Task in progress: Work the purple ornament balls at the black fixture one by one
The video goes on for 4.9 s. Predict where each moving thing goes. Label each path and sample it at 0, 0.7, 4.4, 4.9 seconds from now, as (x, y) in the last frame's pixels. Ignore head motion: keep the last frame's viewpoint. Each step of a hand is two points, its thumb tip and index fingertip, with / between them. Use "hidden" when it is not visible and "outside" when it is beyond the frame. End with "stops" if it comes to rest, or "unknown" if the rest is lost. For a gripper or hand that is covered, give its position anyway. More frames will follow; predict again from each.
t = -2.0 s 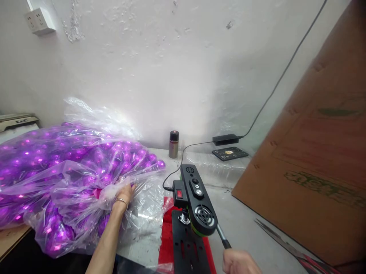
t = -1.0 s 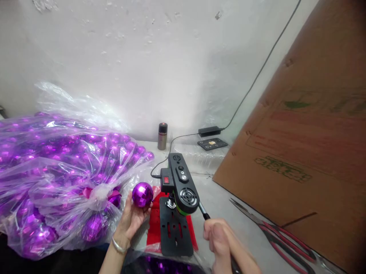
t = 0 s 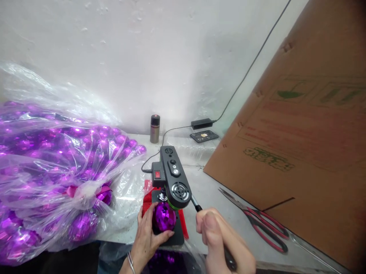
purple faceted ornament ball: (165, 217) (153, 207) (169, 220) (162, 223)
left hand: (167, 229)/(158, 204) (150, 205)/(150, 197) (168, 226)/(164, 204) (168, 237)/(158, 213)

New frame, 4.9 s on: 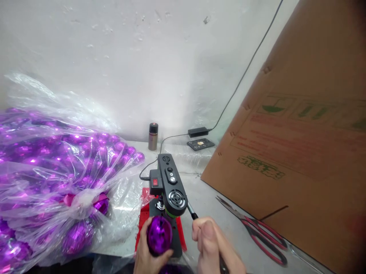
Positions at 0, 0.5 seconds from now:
left hand: (165, 249)/(155, 223) outside/(144, 262)
right hand: (205, 219)/(193, 248) (198, 232)/(193, 251)

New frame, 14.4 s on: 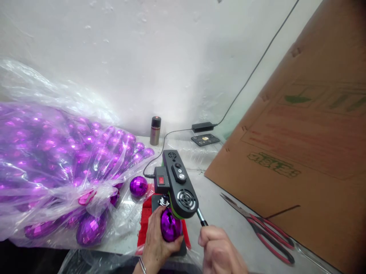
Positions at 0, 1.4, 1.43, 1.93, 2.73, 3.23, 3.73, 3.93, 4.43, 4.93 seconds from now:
purple faceted ornament ball: (138, 186) (138, 186) (138, 186) (138, 186) (140, 183) (136, 210) (161, 223) (164, 223) (162, 221) (157, 213)
black-gripped lever of the press fixture: (210, 234) (202, 235) (202, 236) (209, 226) (205, 229) (208, 227) (209, 234) stops
left hand: (175, 234)/(163, 208) (174, 228)/(162, 206) (173, 228)/(162, 206) (173, 230)/(161, 206) (142, 192)/(144, 175) (133, 204)/(135, 198) (163, 232)/(157, 204) (166, 233)/(160, 205) (166, 231)/(161, 203) (156, 211)/(152, 200)
right hand: (216, 241)/(201, 261) (211, 241)/(199, 264) (210, 243)/(197, 264) (216, 221)/(206, 250) (212, 228)/(201, 251) (213, 220)/(209, 254) (213, 223)/(209, 257) (213, 223)/(210, 257) (210, 219)/(210, 254) (210, 221)/(213, 258)

